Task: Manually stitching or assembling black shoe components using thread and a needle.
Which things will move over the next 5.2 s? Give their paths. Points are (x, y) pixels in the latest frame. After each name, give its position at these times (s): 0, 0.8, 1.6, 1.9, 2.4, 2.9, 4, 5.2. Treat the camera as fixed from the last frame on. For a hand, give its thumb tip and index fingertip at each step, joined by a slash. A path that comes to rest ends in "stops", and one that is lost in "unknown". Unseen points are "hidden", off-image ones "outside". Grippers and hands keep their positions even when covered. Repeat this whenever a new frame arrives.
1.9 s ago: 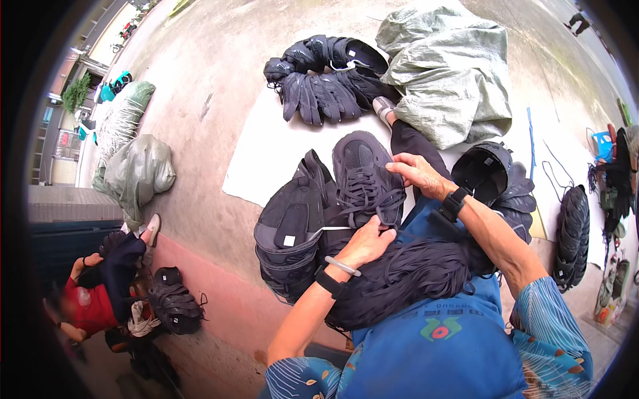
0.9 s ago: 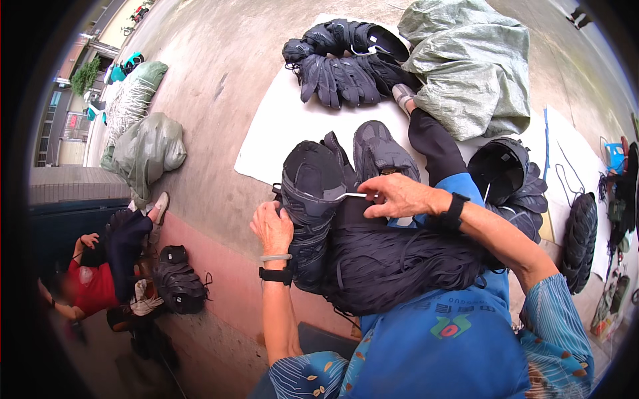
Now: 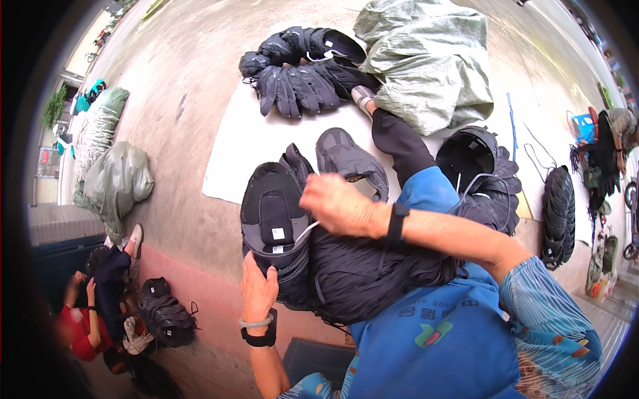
black and grey shoe upper: (275, 211) (281, 200) stops
left hand: (269, 269)/(250, 248) (332, 201)/(318, 187) (345, 215)/(321, 184) (356, 216)/(327, 177) (347, 201)/(341, 171) (351, 213)/(347, 175) (361, 218)/(365, 175) (443, 248)/(443, 209)
right hand: (322, 216)/(310, 205) (376, 189)/(357, 163) (363, 202)/(348, 191) (372, 198)/(358, 175) (367, 192)/(357, 175) (368, 194)/(360, 177) (455, 192)/(449, 189) (466, 224)/(457, 220)

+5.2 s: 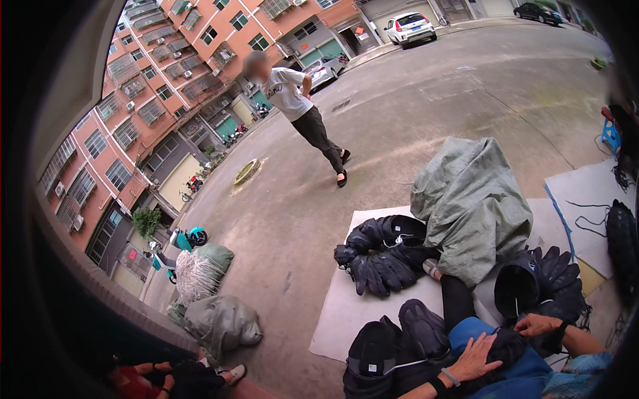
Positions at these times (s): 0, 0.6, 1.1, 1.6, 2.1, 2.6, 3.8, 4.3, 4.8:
black shoelace: hidden hidden hidden hidden hidden hidden (535, 323) (584, 248) (547, 282)
right hand: (519, 336)/(514, 336) (521, 335)/(516, 334) (521, 334)/(518, 332) (524, 334)/(520, 333) (523, 322)/(523, 320) (523, 319)/(522, 320) (536, 320)/(538, 312) (600, 225)/(602, 221) unknown

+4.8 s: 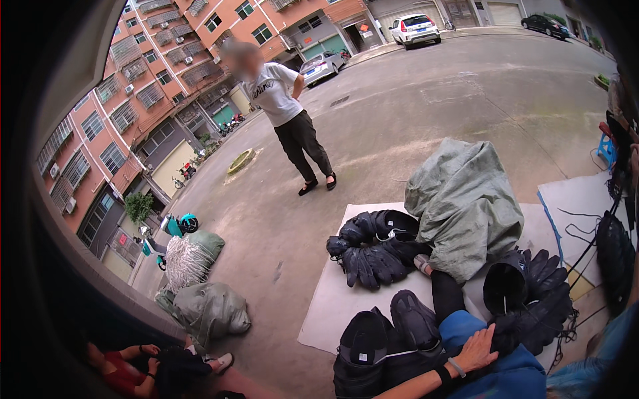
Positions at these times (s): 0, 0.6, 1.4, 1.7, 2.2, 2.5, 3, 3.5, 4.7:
black shoelace: (536, 281) (434, 329) (447, 336) (447, 345) (469, 325) (485, 309) (488, 304) (406, 350) (480, 301)
left hand: (494, 352)/(492, 322) (446, 335)/(450, 333) (418, 322)/(434, 327) (407, 331)/(428, 337) (413, 328)/(430, 334) (429, 325)/(443, 333) (394, 321)/(414, 331) (295, 354)/(320, 358) (393, 323)/(411, 330)

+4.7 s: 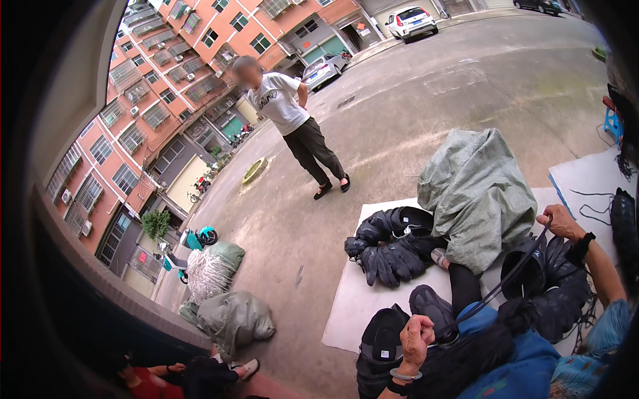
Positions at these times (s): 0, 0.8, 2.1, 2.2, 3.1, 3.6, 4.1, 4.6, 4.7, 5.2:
black shoelace: (494, 291) (501, 281) (442, 320) (441, 320) (408, 314) (420, 318) (414, 320) (413, 312) (415, 315) (422, 312)
left hand: (409, 319)/(427, 324) (383, 320)/(402, 325) (435, 330)/(425, 332) (435, 330)/(425, 332) (335, 374)/(328, 375) (416, 319)/(421, 318) (420, 321)/(417, 310) (395, 320)/(404, 318) (398, 321)/(405, 319) (412, 330)/(420, 330)
right hand: (540, 216)/(546, 223) (576, 165)/(579, 178) (454, 329)/(456, 323) (453, 328)/(456, 322) (446, 276)/(447, 283) (421, 323)/(423, 324) (412, 317)/(419, 321) (430, 302)/(424, 309) (435, 306)/(426, 313) (423, 287)/(417, 287)

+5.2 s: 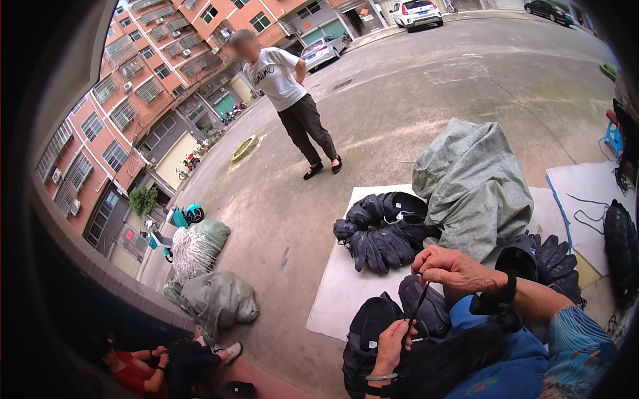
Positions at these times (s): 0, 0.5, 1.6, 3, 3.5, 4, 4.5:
black shoelace: (418, 304) (447, 262) (423, 303) stops
left hand: (405, 322)/(413, 322) (289, 366)/(288, 358) (425, 308)/(414, 314) (419, 302)/(414, 308) stops
right hand: (425, 278)/(417, 278) (451, 265)/(450, 271) (427, 297)/(427, 296) (430, 298)/(430, 300) stops

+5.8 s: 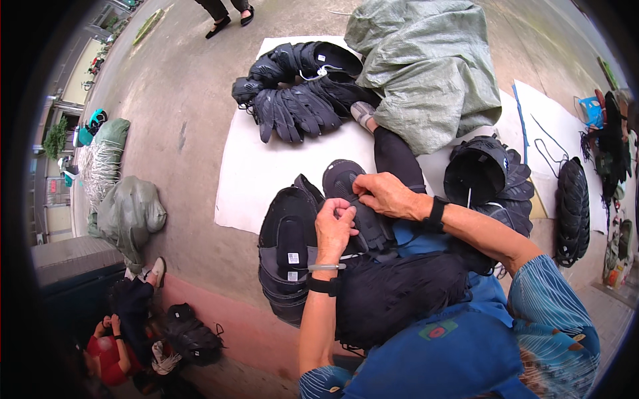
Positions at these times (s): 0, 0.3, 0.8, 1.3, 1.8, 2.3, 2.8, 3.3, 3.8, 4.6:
black shoelace: (354, 199) (352, 199) (353, 195) (323, 240) (298, 235) (317, 238) (292, 260) (266, 282) (266, 281) (267, 300)
left hand: (354, 208)/(349, 205) (347, 210)/(344, 212) (349, 200)/(345, 201) (310, 222)/(303, 200) (292, 250)/(305, 232) (322, 246)/(334, 235) (343, 251)/(337, 226) (220, 292)/(232, 276) outside outside
right hand: (363, 201)/(359, 193) (363, 196)/(360, 191) (364, 198)/(358, 193) (335, 251)/(338, 261) (326, 244)/(310, 228) (327, 247)/(318, 235) (317, 240)/(321, 227) (349, 214)/(343, 201) (407, 208)/(403, 207) unknown

